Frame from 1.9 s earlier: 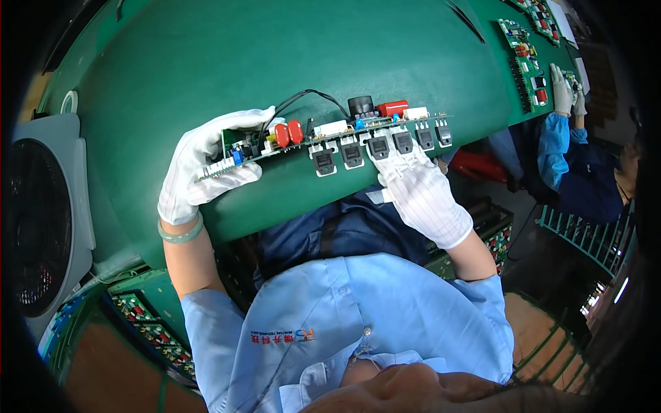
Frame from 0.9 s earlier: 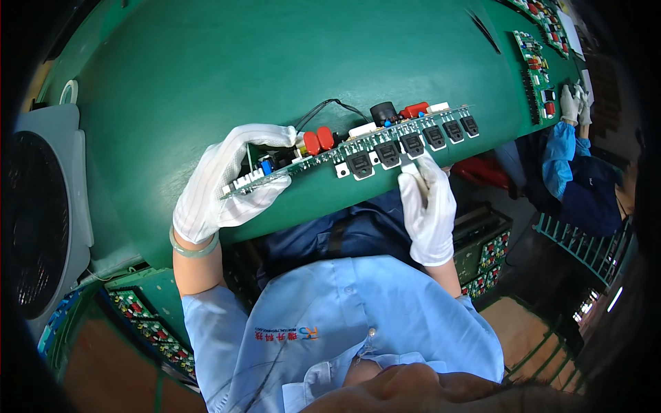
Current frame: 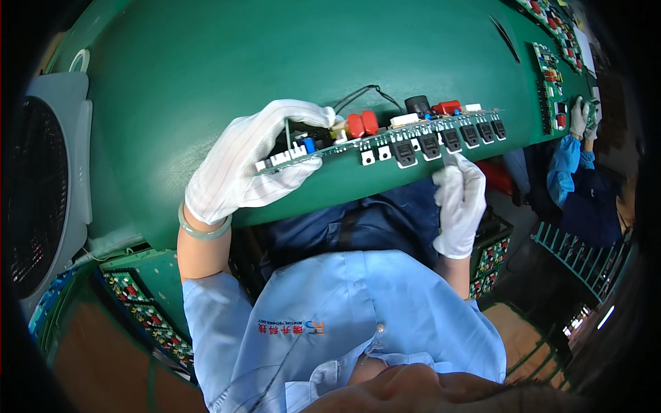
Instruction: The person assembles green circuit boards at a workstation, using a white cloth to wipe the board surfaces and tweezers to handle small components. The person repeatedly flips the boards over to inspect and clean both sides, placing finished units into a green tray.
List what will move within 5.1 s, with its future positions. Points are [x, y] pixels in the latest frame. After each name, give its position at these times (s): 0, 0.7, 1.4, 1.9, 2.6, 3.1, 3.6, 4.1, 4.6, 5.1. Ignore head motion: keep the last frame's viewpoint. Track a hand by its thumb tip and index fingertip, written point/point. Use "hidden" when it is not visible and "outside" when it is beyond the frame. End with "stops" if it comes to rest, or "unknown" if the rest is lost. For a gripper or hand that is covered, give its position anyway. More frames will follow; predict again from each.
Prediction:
green circuit board with red capacitors: [382, 137] [382, 133] [378, 134] [383, 138] [345, 98] [345, 93] [343, 94] [351, 93] [335, 94] [334, 87]
flat blade with white-wrapped handle: [449, 162] [451, 156] [452, 149] [436, 158] [465, 77] [467, 84] [466, 82] [467, 82] [451, 86] [336, 125]
left hand: [317, 161]/[321, 120] [310, 156]/[312, 116] [308, 161]/[310, 122] [310, 159]/[314, 119] [273, 100]/[277, 70] [204, 65]/[261, 58] [204, 68]/[258, 60] [209, 66]/[264, 56] [249, 61]/[267, 67] [258, 53]/[266, 68]
right hand: [450, 170]/[448, 165] [492, 178]/[479, 170] [448, 160]/[452, 145] [435, 156]/[445, 149] [448, 82]/[456, 98] [450, 92]/[456, 101] [450, 90]/[457, 99] [451, 89]/[456, 98] [448, 90]/[440, 91] [349, 131]/[341, 108]

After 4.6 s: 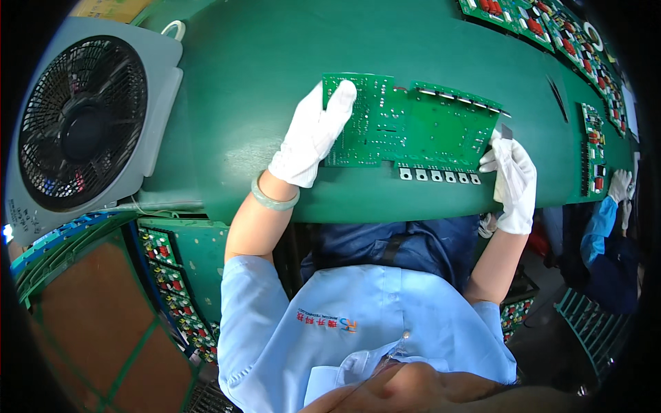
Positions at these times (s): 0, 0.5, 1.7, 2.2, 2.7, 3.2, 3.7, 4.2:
green circuit board with red capacitors: [411, 126] [412, 120] [413, 119] [411, 120] [409, 123] [410, 125] [407, 126] [417, 138]
flat blade with white-wrapped handle: [505, 137] [407, 152] [414, 154] [410, 160] [415, 159] [541, 159] [516, 133] [522, 166]
left hand: [349, 81]/[359, 90] [358, 77]/[358, 90] [359, 79]/[355, 93] [358, 80]/[352, 92] [356, 80]/[351, 95] [352, 77]/[351, 93] [341, 77]/[352, 90] [332, 78]/[354, 97]
right hand: [502, 141]/[495, 141] [417, 160]/[414, 139] [432, 162]/[421, 142] [428, 165]/[418, 150] [431, 164]/[428, 153] [530, 150]/[535, 148] [495, 141]/[491, 130] [498, 160]/[487, 149]

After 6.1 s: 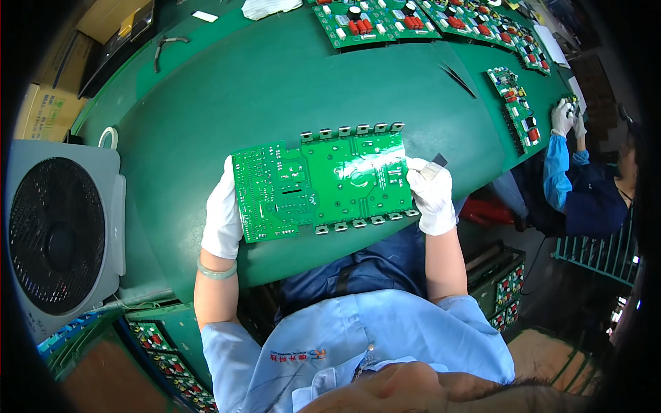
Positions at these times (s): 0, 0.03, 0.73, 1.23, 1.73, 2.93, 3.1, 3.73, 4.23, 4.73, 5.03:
green circuit board with red capacitors: [322, 184] [323, 184] [318, 183] [321, 175] [309, 160] [309, 168] [273, 171] [264, 178] [268, 183] stops
flat blade with white-wrapped handle: [434, 166] [434, 167] [428, 170] [424, 171] [387, 147] [351, 169] [358, 171] [384, 178] [385, 179] [389, 183] [392, 179]
left hand: [228, 162]/[256, 157] [228, 162]/[256, 157] [221, 162]/[254, 152] [214, 166]/[248, 145] [206, 167]/[216, 147] [332, 210]/[310, 169] [251, 191]/[240, 169] [305, 239]/[292, 204] [248, 221]/[242, 203] [257, 230]/[246, 210] [233, 217]/[233, 200]
right hand: [408, 175]/[398, 163] [407, 175]/[397, 163] [400, 174]/[396, 166] [396, 174]/[394, 164] [377, 161]/[371, 149] [359, 161]/[349, 140] [342, 198]/[330, 180] [374, 182]/[362, 159] stops

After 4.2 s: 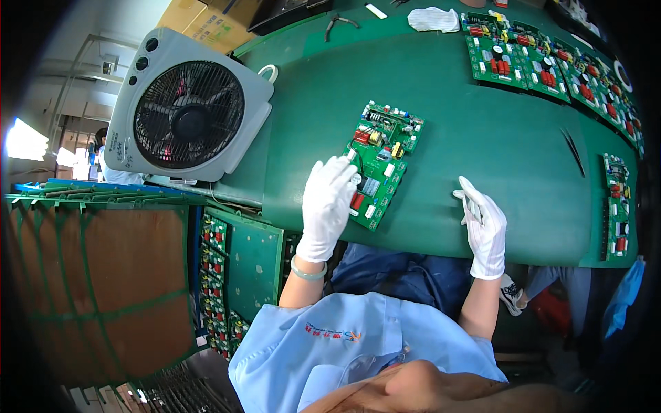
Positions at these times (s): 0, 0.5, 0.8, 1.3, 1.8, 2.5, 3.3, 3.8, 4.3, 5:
green circuit board with red capacitors: [380, 163] [376, 164] [376, 164] [379, 167] [377, 184] [372, 185] [253, 260] [252, 307] [245, 312] [245, 312]
flat blade with white-wrapped handle: [473, 209] [474, 213] [478, 212] [493, 199] [500, 199] [503, 198] [510, 189] [529, 167] [531, 168] [523, 169]
left hand: [350, 183]/[353, 167] [353, 195]/[354, 175] [341, 174]/[347, 162] [363, 165]/[362, 168] [356, 204]/[357, 204] [351, 206]/[352, 204] [264, 263]/[254, 258] [258, 307]/[255, 307] [255, 309]/[246, 315] [267, 330]/[258, 335]
right hand: [467, 207]/[463, 181] [466, 207]/[462, 184] [466, 203]/[465, 181] [477, 190]/[471, 174] [481, 192]/[476, 175] [484, 192]/[478, 176] [489, 184]/[488, 165] [508, 169]/[515, 146] [508, 169]/[510, 152] [500, 170]/[505, 151]

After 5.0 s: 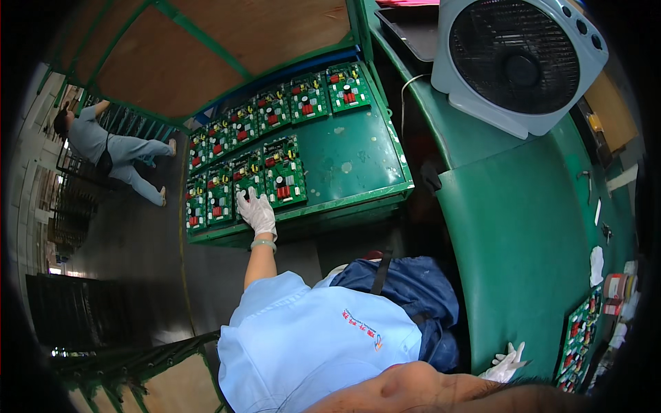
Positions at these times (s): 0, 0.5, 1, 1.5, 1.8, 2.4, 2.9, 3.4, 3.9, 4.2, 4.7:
green circuit board with red capacitors: [582, 320] [582, 320] [582, 320] [584, 314] [553, 289] [549, 289] [555, 287] stops
flat blade with white-wrapped handle: [519, 364] [511, 367] [526, 356] [585, 313] [567, 327] [561, 335] [552, 348] [552, 346] stops
left hand: [263, 196]/[251, 189] [259, 190]/[249, 181] [508, 227]/[514, 225] [532, 277]/[531, 279] [531, 275]/[551, 258] [546, 256]/[533, 254] [551, 239]/[555, 233] [550, 234]/[553, 228] [549, 232]/[552, 229] stops
right hand: [517, 351]/[526, 346] [511, 354]/[516, 347] [530, 349]/[530, 340] [585, 308]/[582, 304] [567, 319]/[566, 309] [556, 326]/[556, 318] [551, 332]/[545, 327] [550, 331]/[541, 332] [549, 329]/[541, 328] [551, 331]/[544, 328] [551, 332]/[546, 323]

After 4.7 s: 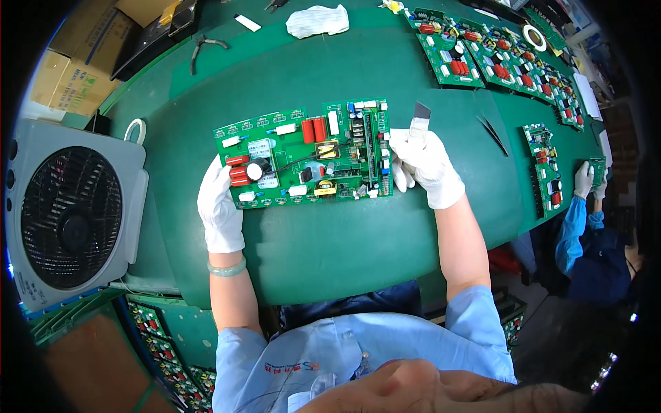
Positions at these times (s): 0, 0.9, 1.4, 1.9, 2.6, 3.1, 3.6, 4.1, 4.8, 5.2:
green circuit board with red capacitors: [306, 156] [302, 156] [302, 162] [304, 161] [304, 162] [312, 253] [313, 257] [313, 258] [313, 253] [290, 225]
flat blade with white-wrapped handle: [419, 123] [417, 115] [409, 113] [411, 115] [409, 117] [384, 143] [355, 174] [355, 172] [372, 152] [418, 119]
left hand: [223, 172]/[230, 147] [209, 177]/[227, 152] [224, 182]/[235, 161] [228, 183]/[246, 156] [229, 178]/[247, 152] [302, 215]/[313, 189] [315, 224]/[326, 202] [314, 224]/[327, 201] [314, 219]/[325, 198] [231, 183]/[240, 150]
right hand: [391, 143]/[377, 146] [388, 133]/[377, 134] [388, 131]/[380, 129] [390, 129]/[382, 126] [389, 135]/[384, 138] [396, 133]/[389, 127] [371, 170]/[338, 161] [369, 166]/[338, 155] [378, 156]/[353, 135] [394, 120]/[394, 104]

